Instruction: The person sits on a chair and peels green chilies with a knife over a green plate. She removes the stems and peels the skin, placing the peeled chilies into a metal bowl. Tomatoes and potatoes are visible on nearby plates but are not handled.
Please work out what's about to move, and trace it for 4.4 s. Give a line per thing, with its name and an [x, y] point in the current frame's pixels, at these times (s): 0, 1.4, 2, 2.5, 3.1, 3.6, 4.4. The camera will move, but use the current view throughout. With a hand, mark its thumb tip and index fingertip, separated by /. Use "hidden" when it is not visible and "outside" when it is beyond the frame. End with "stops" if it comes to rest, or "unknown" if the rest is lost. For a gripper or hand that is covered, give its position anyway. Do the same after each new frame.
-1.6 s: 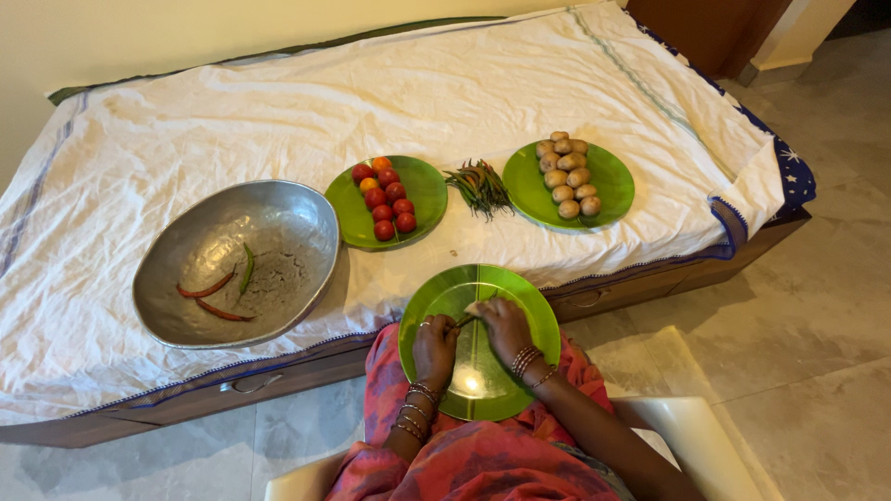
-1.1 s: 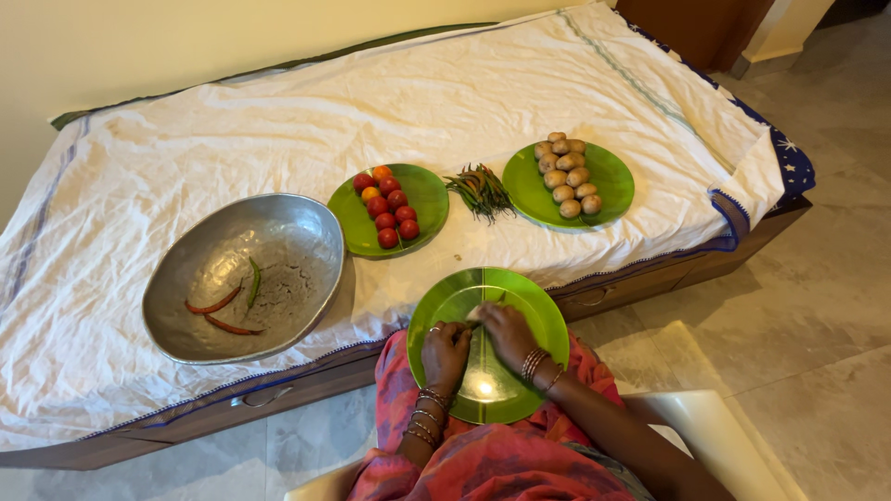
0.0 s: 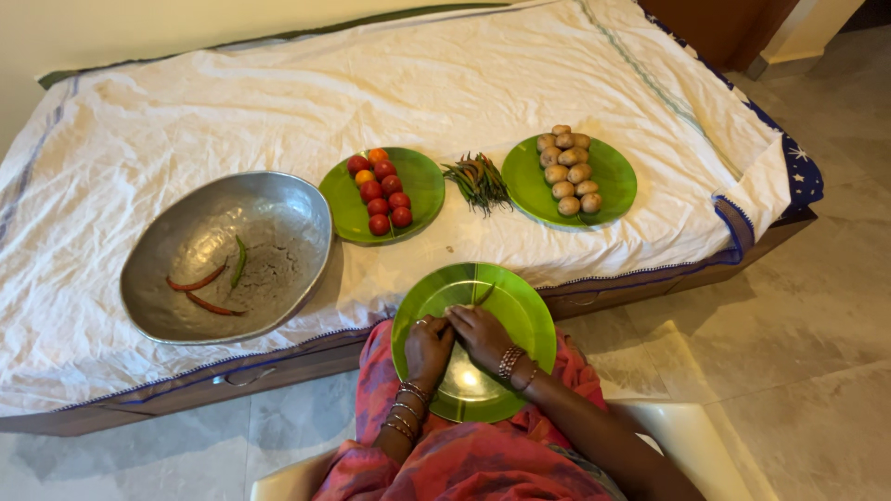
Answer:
green chili: [477, 302] [469, 311] [478, 311] [469, 320] [481, 310] [466, 319] [466, 319]
small white cloth: [452, 312] [482, 288] [455, 313] [484, 301] [456, 316] [475, 296] [474, 298]
right hand: [461, 330]/[451, 314] [493, 300]/[486, 288] [466, 327]/[457, 316] [497, 313]/[491, 301] [474, 336]/[460, 313] [496, 313]/[482, 296] [496, 316]/[482, 299]

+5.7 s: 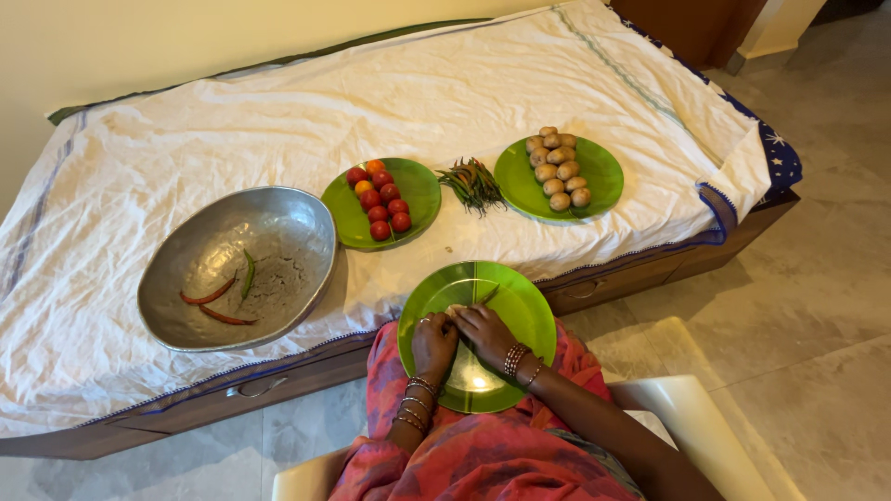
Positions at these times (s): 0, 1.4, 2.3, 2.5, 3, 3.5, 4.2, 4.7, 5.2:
green chili: [482, 301] [468, 315] [473, 316] [468, 317] [459, 317] [461, 320] [465, 316] [479, 296] [466, 315]
small white cloth: [454, 310] [475, 295] [484, 291] [475, 298] [467, 299] [464, 302] [471, 294] [448, 307] [468, 294]
right hand: [472, 330]/[454, 314] [495, 314]/[482, 295] [501, 307]/[490, 294] [492, 311]/[481, 298] [489, 312]/[475, 297] [482, 315]/[469, 302] [486, 308]/[479, 290] [472, 322]/[456, 306] [488, 310]/[475, 294]

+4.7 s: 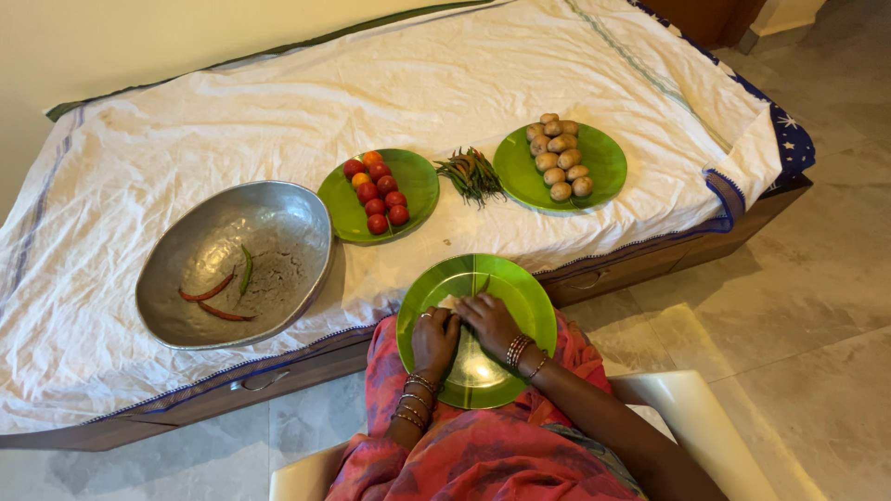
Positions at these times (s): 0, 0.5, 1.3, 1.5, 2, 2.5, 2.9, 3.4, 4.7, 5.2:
green chili: [480, 291] [467, 310] [481, 292] [469, 308] [482, 296] [472, 307] [468, 312] [479, 298] [469, 307] [480, 303]
small white cloth: [450, 302] [470, 288] [458, 299] [478, 285] [450, 304] [486, 282] [475, 288] [454, 304] [485, 283] [454, 307]
right hand: [474, 317]/[458, 301] [490, 304]/[477, 288] [478, 314]/[465, 300] [497, 300]/[484, 284] [472, 324]/[457, 308] [505, 299]/[491, 282] [497, 306]/[481, 292] [478, 325]/[460, 308] [502, 301]/[490, 286] [474, 329]/[457, 314]

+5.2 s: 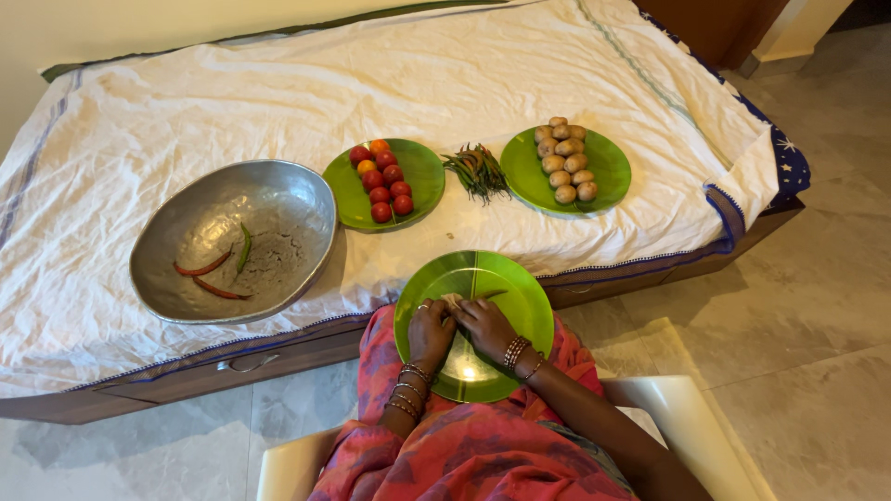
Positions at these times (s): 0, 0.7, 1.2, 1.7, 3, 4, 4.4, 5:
green chili: [480, 298] [467, 305] [461, 307] [462, 297] [477, 307] [476, 307] [487, 297] [471, 308]
small white cloth: [452, 301] [480, 283] [472, 289] [483, 283] [491, 288] [492, 287] hidden hidden
right hand: [471, 324]/[456, 308] [494, 302]/[483, 288] [487, 305]/[478, 294] [505, 299]/[492, 282] [498, 294]/[488, 290] [497, 298]/[485, 289] [477, 316]/[462, 303] [494, 300]/[476, 291]

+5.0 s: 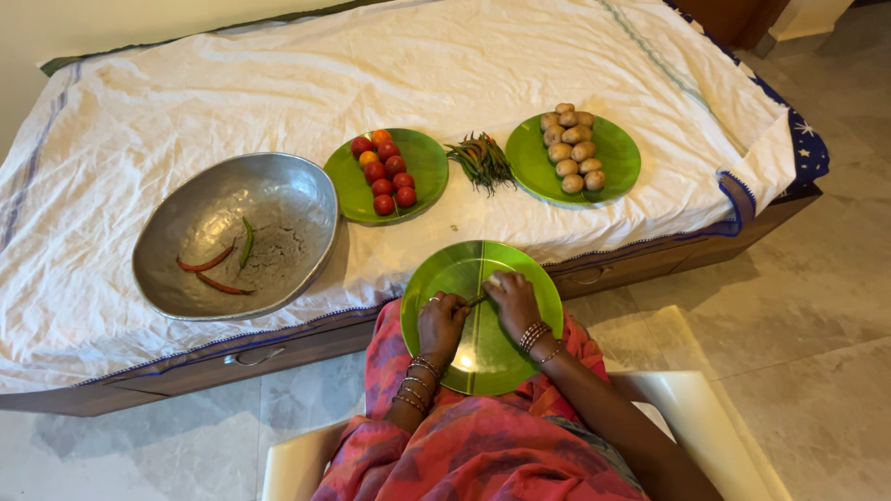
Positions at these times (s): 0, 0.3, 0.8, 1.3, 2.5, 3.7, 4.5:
green chili: [477, 301] [487, 285] [474, 297] [498, 291] [483, 303] [487, 304] [491, 305]
small white cloth: hidden hidden [483, 286] [472, 299] hidden hidden [504, 282]
right hand: [501, 292]/[483, 283] [477, 310]/[464, 295] [491, 295]/[476, 287] [484, 309]/[467, 301] [503, 297]/[487, 284] [510, 294]/[494, 282] [515, 288]/[502, 279]

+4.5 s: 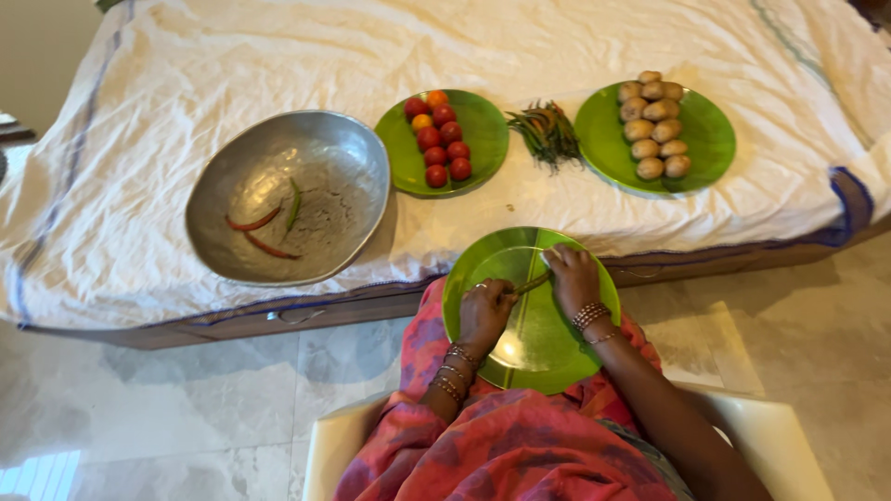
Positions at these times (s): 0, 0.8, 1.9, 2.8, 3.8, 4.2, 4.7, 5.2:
right hand: [559, 266]/[546, 255] [545, 292]/[526, 279] [554, 274]/[537, 261] [526, 301]/[513, 287] [519, 308]/[511, 287] [559, 267]/[547, 257] [557, 272]/[544, 251] [538, 284]/[523, 271]

